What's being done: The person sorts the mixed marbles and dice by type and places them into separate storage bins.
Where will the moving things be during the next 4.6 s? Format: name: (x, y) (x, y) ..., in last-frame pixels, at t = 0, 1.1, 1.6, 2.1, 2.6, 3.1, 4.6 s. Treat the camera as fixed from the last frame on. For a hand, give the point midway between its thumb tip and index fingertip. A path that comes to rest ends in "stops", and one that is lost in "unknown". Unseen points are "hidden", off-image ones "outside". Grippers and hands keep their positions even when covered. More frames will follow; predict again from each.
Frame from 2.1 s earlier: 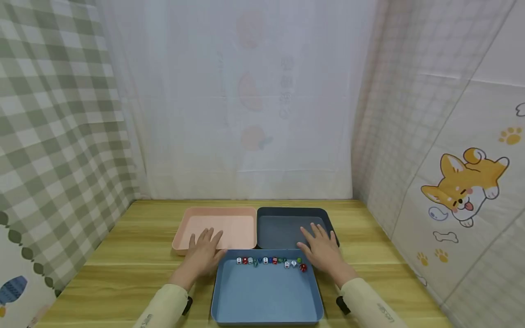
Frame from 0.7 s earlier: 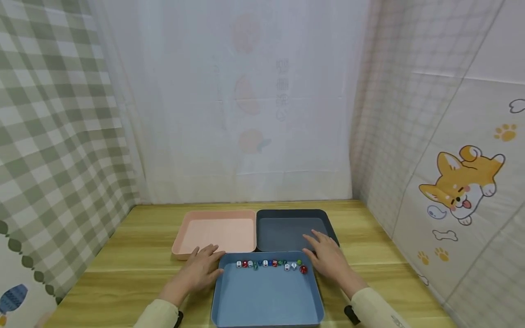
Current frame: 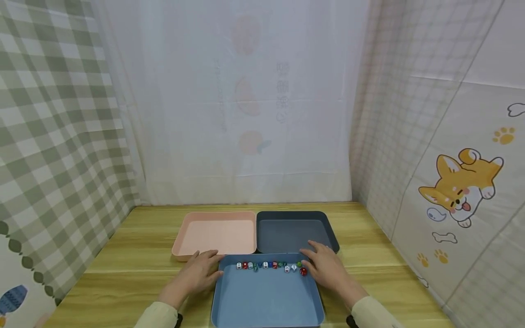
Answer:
red translucent die: (304, 272) (304, 272) (303, 271) (301, 260) (296, 241) hidden (276, 238)
right hand: (307, 259) (309, 276) (308, 277) (306, 264) (303, 245) (293, 239) (294, 236)

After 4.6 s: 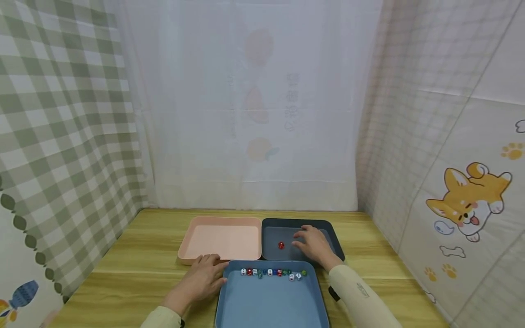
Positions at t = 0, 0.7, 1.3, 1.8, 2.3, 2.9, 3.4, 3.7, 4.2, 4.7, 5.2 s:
white die: (298, 275) (298, 275) (298, 275) (298, 275) (298, 275) (299, 277) (298, 278) (298, 278) (296, 271) (295, 265) (297, 257)
right hand: (299, 244) (299, 251) (305, 270) (306, 280) (305, 280) (305, 283) (305, 283) (304, 283) (303, 276) (302, 270) (303, 262)

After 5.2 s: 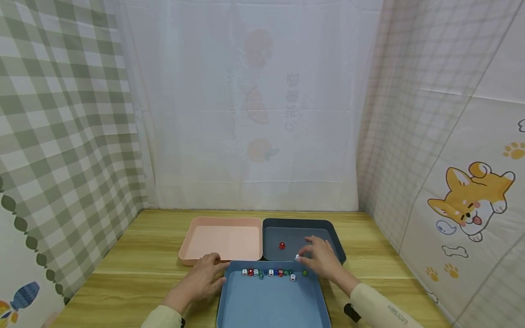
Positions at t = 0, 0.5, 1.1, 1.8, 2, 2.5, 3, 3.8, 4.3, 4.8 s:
white die: (298, 258) (300, 250) (296, 247) (295, 245) (293, 245) (289, 244) stops
right hand: (304, 262) (307, 255) (302, 251) (301, 248) (300, 248) (297, 244) (300, 245) (297, 256) (301, 270) (299, 281)

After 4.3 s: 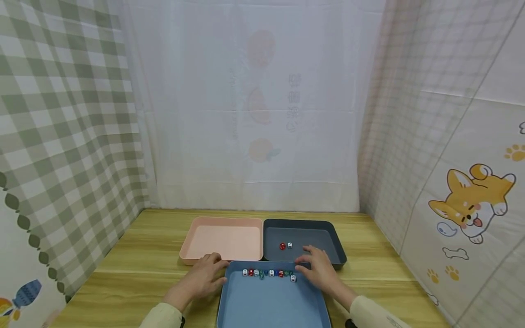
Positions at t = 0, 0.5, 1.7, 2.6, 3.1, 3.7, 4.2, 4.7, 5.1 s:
white die: (293, 278) (293, 278) (294, 278) (293, 265) (293, 258) (298, 247) (302, 243) (300, 244) (299, 251)
right hand: (301, 270) (300, 282) (300, 283) (300, 270) (299, 262) (305, 252) (309, 247) stops

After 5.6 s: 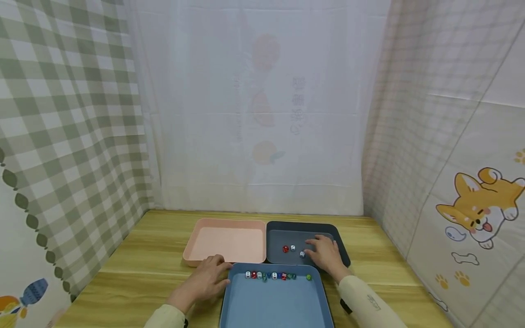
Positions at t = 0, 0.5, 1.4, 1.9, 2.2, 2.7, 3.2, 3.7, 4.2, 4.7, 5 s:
left hand: (235, 277) (235, 278) (235, 278) (235, 278) (235, 277) (236, 276) (259, 278) (267, 283) stops
right hand: (312, 250) (313, 254) (316, 269) (320, 276) stops

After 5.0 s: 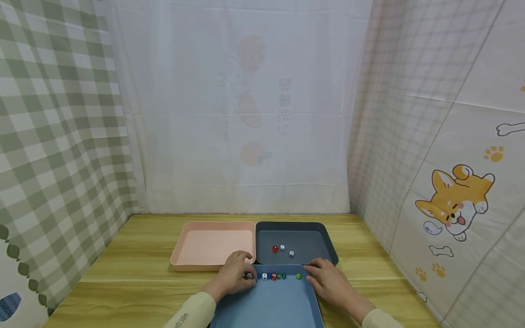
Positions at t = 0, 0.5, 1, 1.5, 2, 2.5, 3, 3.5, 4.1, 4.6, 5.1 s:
greenish clear glass marble: (254, 280) (245, 259) (221, 233) stops
left hand: (259, 285) (248, 263) (224, 235) (220, 236) (218, 231) (222, 230) (236, 244) (255, 264) (258, 280) stops

